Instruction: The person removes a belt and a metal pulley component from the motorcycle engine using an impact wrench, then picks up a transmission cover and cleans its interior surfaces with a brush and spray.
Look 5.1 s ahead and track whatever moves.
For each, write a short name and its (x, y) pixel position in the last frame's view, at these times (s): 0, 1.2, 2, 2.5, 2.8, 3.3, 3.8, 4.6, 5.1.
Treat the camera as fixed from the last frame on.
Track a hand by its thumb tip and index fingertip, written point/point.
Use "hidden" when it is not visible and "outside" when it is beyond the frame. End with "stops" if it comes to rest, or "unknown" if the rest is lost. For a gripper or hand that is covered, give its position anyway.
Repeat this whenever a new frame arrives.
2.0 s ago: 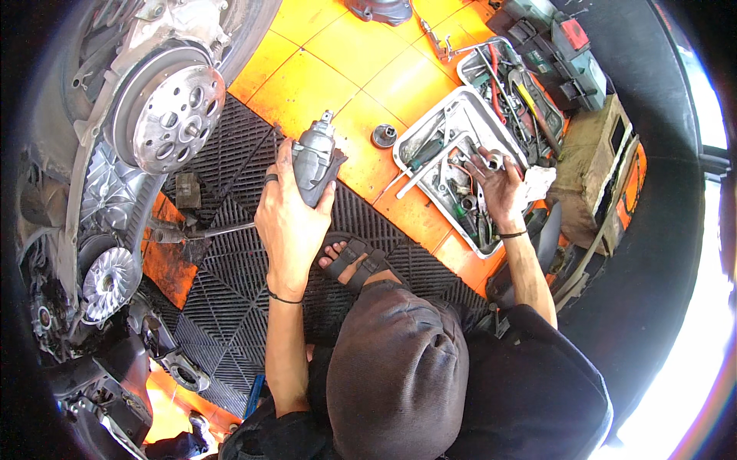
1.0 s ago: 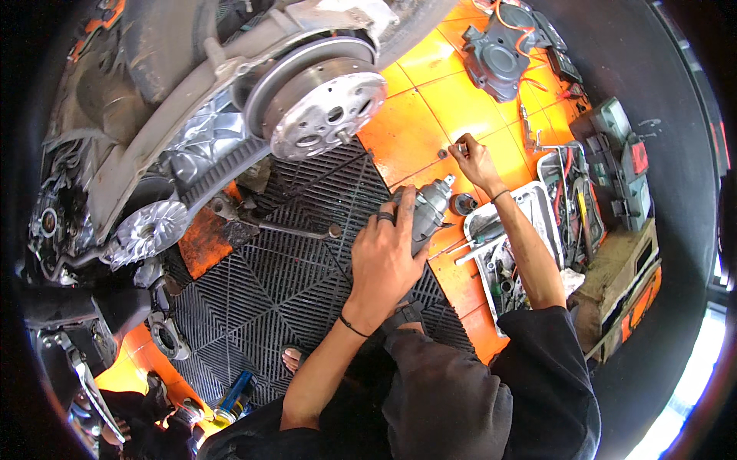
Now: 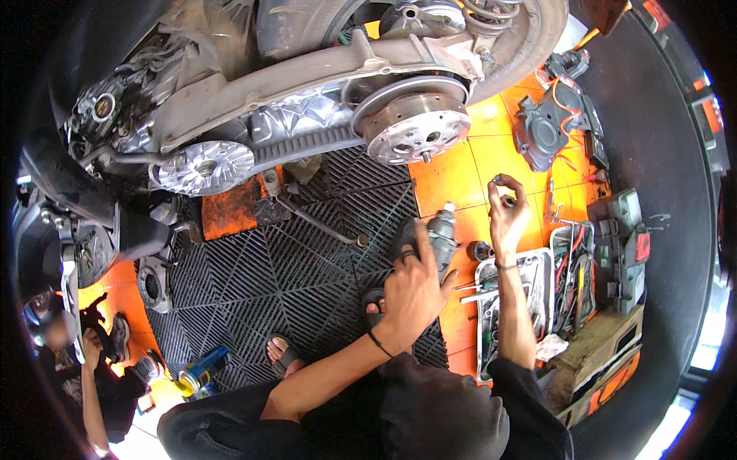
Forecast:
grey cordless impact wrench: (439, 242) (423, 254) stops
silver socket: (508, 201) (474, 183) (474, 196) (474, 204) (447, 198) (472, 181) (473, 176) (495, 117) (508, 129)
small metal nut: (499, 181) (457, 157) hidden hidden (431, 167) (457, 152) (459, 149) (533, 105) (542, 112)
left hand: (449, 273)/(418, 219) (390, 133)/(424, 143) (401, 134)/(439, 135) (399, 142)/(435, 142) (365, 134)/(416, 138) (355, 148)/(426, 142) (361, 143)/(419, 136) (385, 140)/(333, 109) (392, 166)/(345, 110)
right hand: (489, 188)/(494, 184) (448, 168)/(461, 152) (465, 153)/(465, 136) (449, 190)/(458, 171) (431, 177)/(446, 160) (448, 164)/(461, 148) (449, 161)/(460, 146) (526, 106)/(539, 106) (525, 104)/(548, 105)

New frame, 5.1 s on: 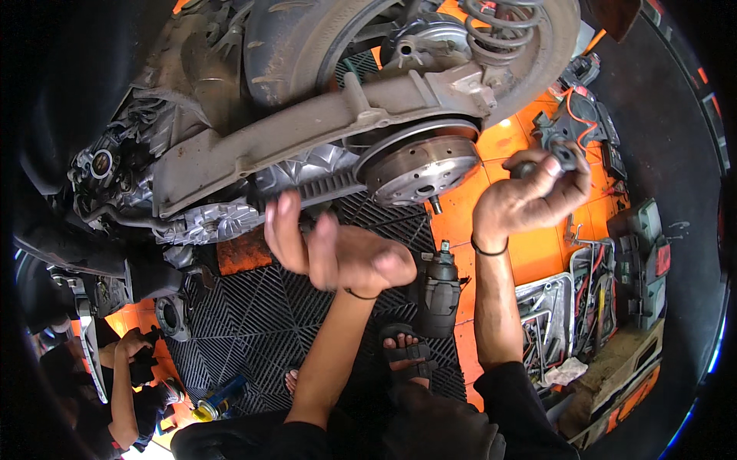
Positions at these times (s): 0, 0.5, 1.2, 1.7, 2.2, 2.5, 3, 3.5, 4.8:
grey cordless impact wrench: (438, 293) (438, 293) (438, 293) (438, 293) (438, 293) (438, 293) (431, 286) (390, 343) (465, 285)
silver socket: (524, 170) (479, 250) (458, 233) (444, 261) (430, 287) (367, 276) (347, 276) (344, 292) (442, 210)
small metal nut: (562, 154) (455, 222) (430, 208) (435, 202) stops
left hand: (395, 235)/(338, 181) (357, 270)/(338, 244) (407, 280)/(403, 266) (404, 278)/(402, 268) (396, 286)/(415, 276) (346, 263)/(375, 277) (328, 259)/(344, 268) (333, 268)/(348, 285) (382, 166)/(411, 166)
right hand: (542, 141)/(567, 138) (460, 222)/(479, 209) (437, 206)/(454, 194) (455, 188)/(449, 205) (420, 298)/(457, 239) (503, 272)/(513, 249) (420, 283)/(423, 262) (390, 330)/(383, 310) (431, 285)/(433, 266)

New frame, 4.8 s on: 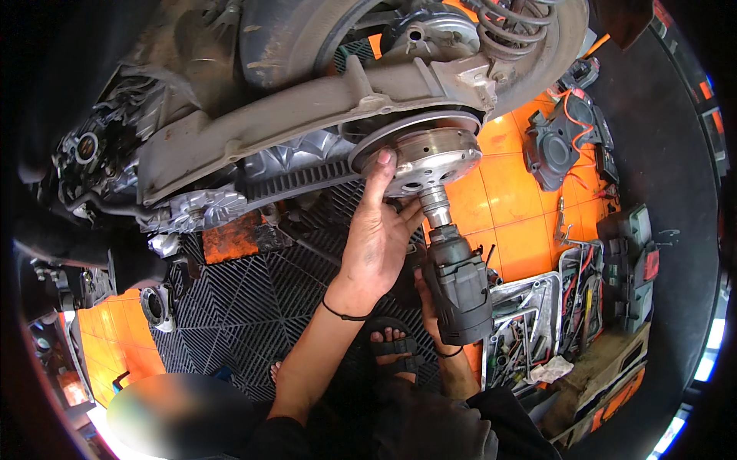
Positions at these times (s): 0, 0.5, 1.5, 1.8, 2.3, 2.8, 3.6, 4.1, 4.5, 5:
grey cordless impact wrench: (457, 282) (457, 283) (470, 275) (488, 299) (526, 229) (532, 224) (522, 237) stops
silver socket: (434, 204) (433, 203) (440, 201) (483, 242) (549, 197) hidden hidden hidden hidden hidden
spray can with yellow cap: (206, 390) (206, 390) (206, 390) (206, 390) (206, 390) (206, 390) (194, 394) (145, 415) (170, 433) (157, 431)
left hand: (379, 156)/(406, 158) (384, 158)/(404, 157) (405, 176)/(432, 175) (440, 221)/(443, 217) (394, 241)/(396, 235) (341, 316)/(328, 297) (221, 379)/(196, 376) (155, 400)/(152, 400) (159, 405)/(156, 407) (173, 375)/(156, 374)
right hand: (420, 279)/(423, 261) (434, 277)/(434, 267) (440, 260)/(458, 236) (464, 266)/(477, 250) (512, 213)/(522, 202) (514, 208)/(527, 196) (428, 265)/(434, 243) (376, 358)/(362, 326) (331, 406)/(316, 374) (335, 391)/(326, 369)

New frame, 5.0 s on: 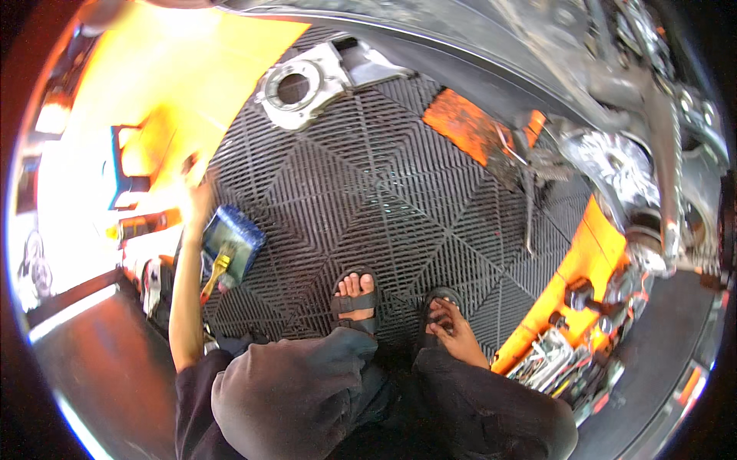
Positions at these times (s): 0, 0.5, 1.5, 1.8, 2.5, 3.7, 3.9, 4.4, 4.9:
grey metal transmission cover: (328, 78) (338, 94) (270, 234) (275, 235) (379, 252) (388, 206) (383, 198) (331, 194) (318, 199)
air blow gun with coiled orange hose: (599, 331) (599, 331) (599, 331) (599, 331) (599, 331) (599, 331) (599, 331) (593, 325) (584, 330)
left hand: (212, 173)/(190, 155) (310, 167)/(296, 121) (182, 292)/(229, 285) (181, 286)/(226, 275) (229, 249)/(270, 253) (258, 179)/(285, 165) (271, 142)/(290, 132) (272, 101)/(283, 101) (226, 110)/(252, 107)
right hand: (431, 325)/(437, 300) (433, 324)/(436, 302) (412, 315)/(410, 297) (412, 313)/(412, 294) (447, 239)/(433, 229) (480, 311)/(464, 296) (540, 327)/(552, 327) (584, 321)/(577, 323) (577, 346)/(578, 339)

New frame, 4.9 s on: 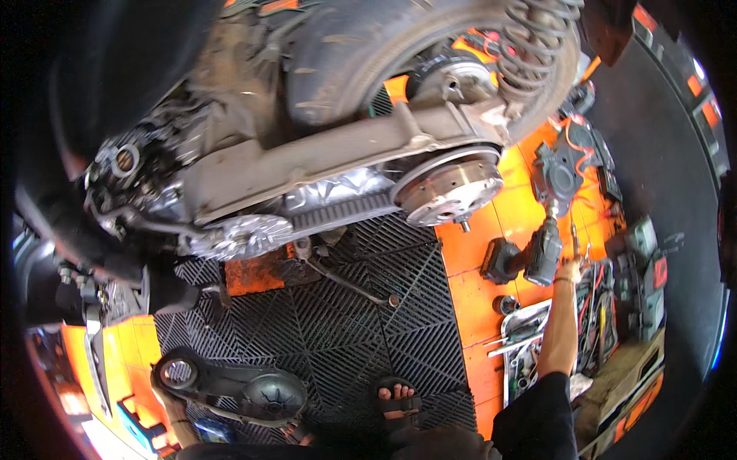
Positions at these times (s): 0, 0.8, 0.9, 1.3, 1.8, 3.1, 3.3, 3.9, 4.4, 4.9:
grey metal transmission cover: (230, 388) (230, 379) (228, 381) (237, 374) (255, 372) (251, 381) (254, 385) (261, 383) (255, 387) (258, 390)
air blow gun with coiled orange hose: (575, 247) (275, 379) (236, 403) (227, 374) (218, 346) (295, 338) (288, 344) (286, 334) (319, 353) (321, 352)
left hand: (153, 370)/(162, 359) (156, 347)/(170, 347) (154, 346)/(168, 345) (160, 335)/(174, 337) (178, 326)/(194, 325) (189, 353)/(202, 346) (186, 358)/(201, 354) (188, 358)/(201, 352) (196, 364)/(210, 357) (212, 381)/(225, 375)
right hand: (586, 263)/(582, 255) (339, 375)/(305, 359) (266, 390)/(251, 372) (238, 368)/(242, 353) (225, 344)/(236, 332) (301, 335)/(293, 313) (305, 346)/(290, 322) (295, 339)/(289, 310) (347, 354)/(321, 338) (335, 344)/(321, 330)

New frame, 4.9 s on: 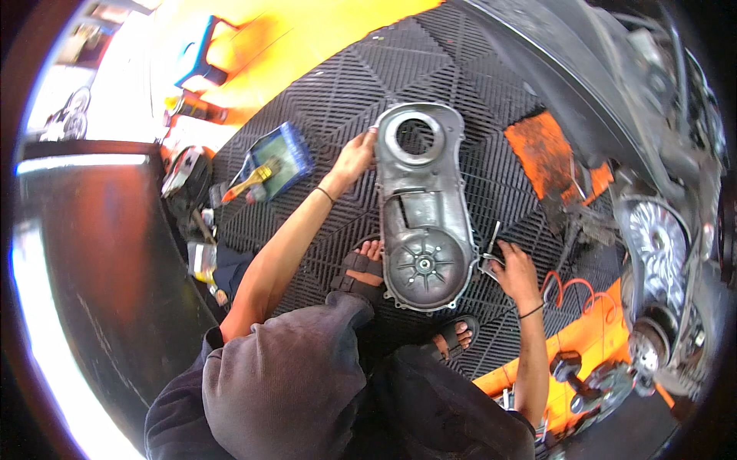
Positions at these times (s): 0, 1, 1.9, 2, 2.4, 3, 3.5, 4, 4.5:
grey metal transmission cover: (423, 207) (419, 204) (419, 204) (419, 204) (423, 205) (413, 183) (419, 171) (422, 153) (423, 153)
yellow paintbrush with orange tip: (249, 182) (249, 182) (437, 167) (482, 172) (464, 165) (477, 159) (458, 189) (472, 166) (501, 149)
left hand: (374, 129)/(379, 137) (206, 134)/(191, 132) (372, 182)/(350, 164) (379, 171)/(369, 175) (394, 234)/(378, 240) (369, 194)/(366, 182) (367, 193)/(364, 179) (374, 163)/(394, 119) (372, 169)/(397, 125)
right hand: (494, 264)/(501, 244) (501, 229)/(506, 212) (428, 158)/(427, 152) (474, 160)/(470, 158) (462, 162)/(465, 147) (476, 164)/(478, 160) (469, 174)/(468, 169) (473, 162)/(467, 157) (498, 141)/(491, 140)

